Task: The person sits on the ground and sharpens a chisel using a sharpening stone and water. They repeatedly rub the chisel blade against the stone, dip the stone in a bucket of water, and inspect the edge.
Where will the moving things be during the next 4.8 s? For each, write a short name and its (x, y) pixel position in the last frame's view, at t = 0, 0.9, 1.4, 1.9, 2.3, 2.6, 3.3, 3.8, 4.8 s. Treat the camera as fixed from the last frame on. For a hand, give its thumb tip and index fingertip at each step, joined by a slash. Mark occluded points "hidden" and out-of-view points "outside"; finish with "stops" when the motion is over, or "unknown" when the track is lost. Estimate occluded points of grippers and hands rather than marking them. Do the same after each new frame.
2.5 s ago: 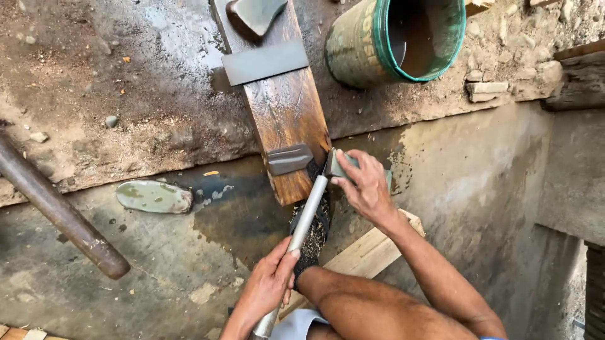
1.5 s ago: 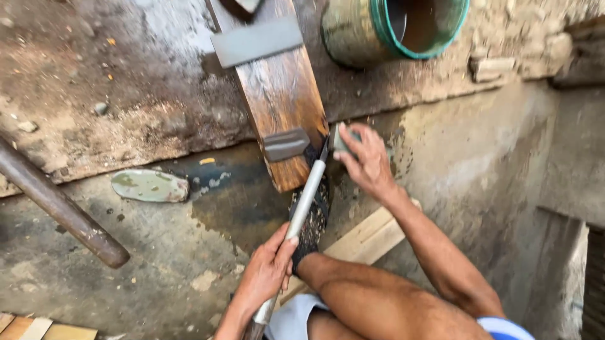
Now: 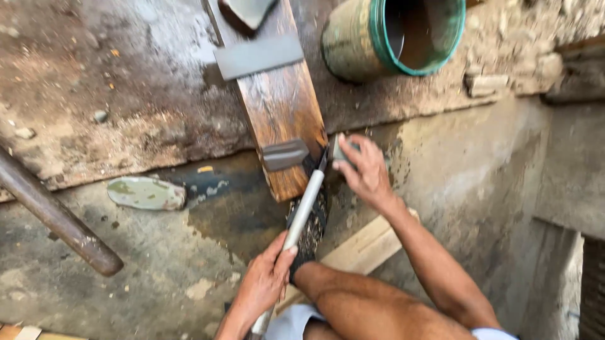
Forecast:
green and dark gray rectangular whetstone: (354, 155) (354, 148) (355, 138) (355, 144) (357, 161) (363, 154) (358, 150) (357, 151) (362, 149)
left hand: (294, 247)/(293, 229) (295, 248)/(294, 230) (296, 249)/(289, 228) (297, 251)/(284, 225) (296, 247)/(281, 220) (297, 252)/(282, 223) (297, 256)/(278, 224) (294, 257)/(278, 224) (290, 254)/(282, 231)
right hand: (336, 166)/(341, 137) (337, 160)/(341, 130) (336, 146)/(341, 117) (337, 153)/(342, 126) (335, 172)/(343, 144) (345, 161)/(355, 136) (335, 154)/(342, 133) (335, 158)/(342, 130) (339, 156)/(348, 128)

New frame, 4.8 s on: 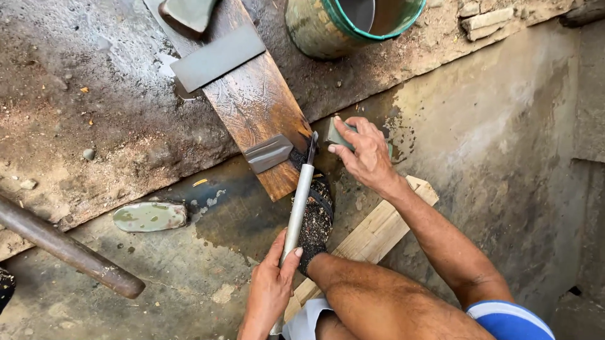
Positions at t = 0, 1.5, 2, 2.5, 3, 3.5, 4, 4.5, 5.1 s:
chisel with silver metal handle: (297, 212) (295, 213) (299, 213) (300, 213) (299, 216) (284, 213) (216, 215) (231, 209) (265, 223)
green and dark gray rectangular whetstone: (354, 139) (357, 144) (348, 152) (345, 151) (338, 174) (336, 179) (305, 155) (296, 145) (283, 149)
small dark grooved sharpening stone: (268, 154) (268, 154) (268, 154) (268, 154) (268, 154) (268, 154) (254, 136) (247, 108) (247, 108)
left hand: (297, 253)/(288, 231) (291, 251)/(292, 231) (293, 248)/(293, 228) (295, 248)/(297, 227) (293, 254)/(295, 233) (282, 256)/(280, 233) (222, 264)/(216, 236) (230, 261)/(231, 236) (263, 270)/(261, 244)
right hand: (333, 150)/(337, 120) (329, 155)/(334, 122) (322, 164)/(324, 133) (324, 166)/(326, 135) (347, 161)/(329, 146) (352, 154)/(329, 150) (277, 177)/(269, 150) (318, 118)/(311, 106) (290, 122)/(283, 113)

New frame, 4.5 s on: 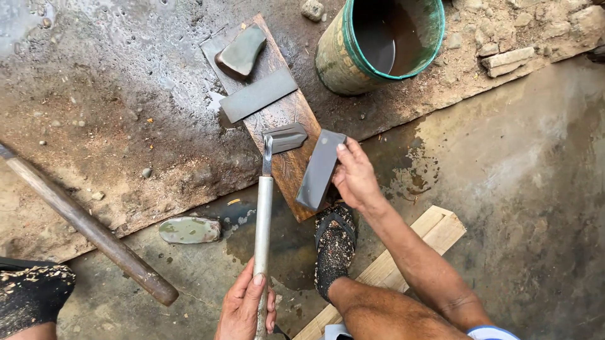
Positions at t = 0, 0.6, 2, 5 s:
chisel with silver metal handle: (263, 228) (292, 241) (282, 235) (303, 217)
left hand: (260, 274)/(261, 253) (289, 286)/(288, 261) (282, 272)/(282, 252) (286, 264)/(278, 231)
right hand: (342, 146)/(335, 136) (316, 150)/(310, 143) (309, 95)/(323, 115) (389, 136)/(386, 127)

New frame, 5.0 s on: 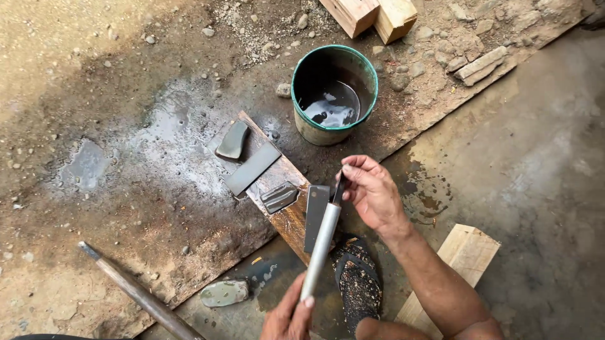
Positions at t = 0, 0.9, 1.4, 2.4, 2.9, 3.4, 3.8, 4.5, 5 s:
chisel with silver metal handle: (320, 253) (311, 312) (313, 314) (309, 287) (324, 276) (323, 274) stops
green and dark gray rectangular whetstone: (316, 217) (316, 217) (316, 217) (346, 192) (374, 198) (353, 213) (354, 217) (355, 205) (360, 214)
left hand: (308, 294)/(303, 269) (303, 332)/outside (303, 335)/outside (300, 313)/(306, 328) (315, 299)/(320, 317) (318, 295)/(315, 305) stops
right hand: (349, 172)/(346, 167) (328, 242)/(320, 236) (328, 244)/(322, 239) (361, 171)/(358, 165) (378, 187)/(375, 170) (353, 228)/(343, 206) (352, 232)/(340, 211) (354, 219)/(344, 199) (357, 225)/(347, 207)

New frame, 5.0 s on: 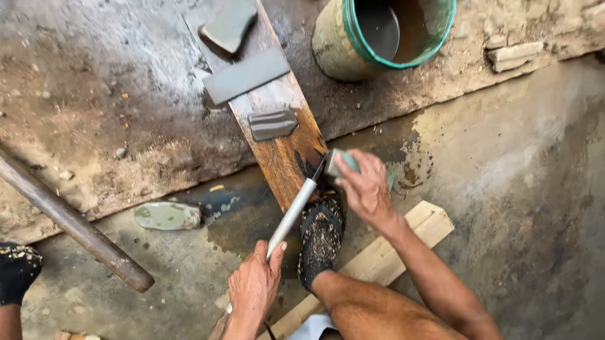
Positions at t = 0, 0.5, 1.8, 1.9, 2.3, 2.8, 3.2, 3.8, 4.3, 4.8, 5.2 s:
chisel with silver metal handle: (289, 218) (289, 218) (289, 217) (286, 218) (287, 214) (288, 212) (286, 217) (243, 222) (224, 212) (211, 209) (14, 319)
green and dark gray rectangular whetstone: (355, 169) (354, 168) (351, 171) (351, 168) (351, 159) (352, 154) (349, 164) (330, 141) (235, 70) (251, 70) (251, 70)
small dark grooved sharpening stone: (273, 125) (273, 125) (273, 125) (273, 125) (273, 125) (273, 125) (273, 125) (273, 125) (273, 125) (290, 130) (293, 146)
left hand: (281, 246)/(265, 256) (281, 244)/(265, 254) (279, 243)/(267, 253) (278, 243)/(266, 253) (279, 240)/(267, 250) (279, 239)/(267, 248) (279, 242)/(265, 251) (236, 252)/(233, 261) (217, 245)/(220, 257) (209, 252)/(214, 249) outside/(110, 303)
right hand: (340, 177)/(337, 154) (339, 177)/(336, 153) (334, 180)/(332, 156) (336, 178)/(333, 153) (335, 173)/(334, 148) (337, 170)/(334, 144) (337, 174)/(332, 147) (322, 152)/(318, 119) (241, 87)/(212, 71) (290, 151)/(294, 125) (289, 148)/(305, 128)

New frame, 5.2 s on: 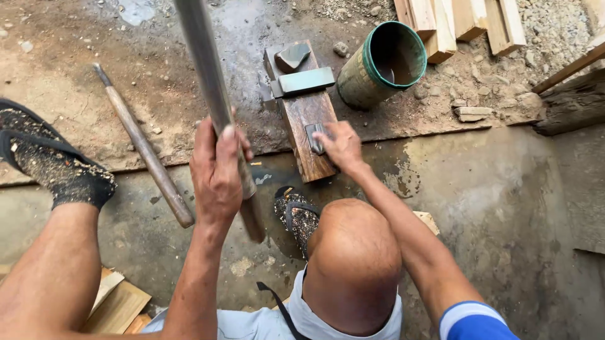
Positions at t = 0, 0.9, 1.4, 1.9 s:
chisel with silver metal handle: (214, 94) (362, 206) (357, 208) (350, 203)
left hand: (230, 131)/(238, 120) (338, 193)/(333, 188) (319, 156)/(314, 126) (317, 156)/(311, 126)
right hand: (315, 135)/(327, 128) (334, 152)/(335, 133) (329, 158)/(328, 143) (327, 155)/(327, 140)

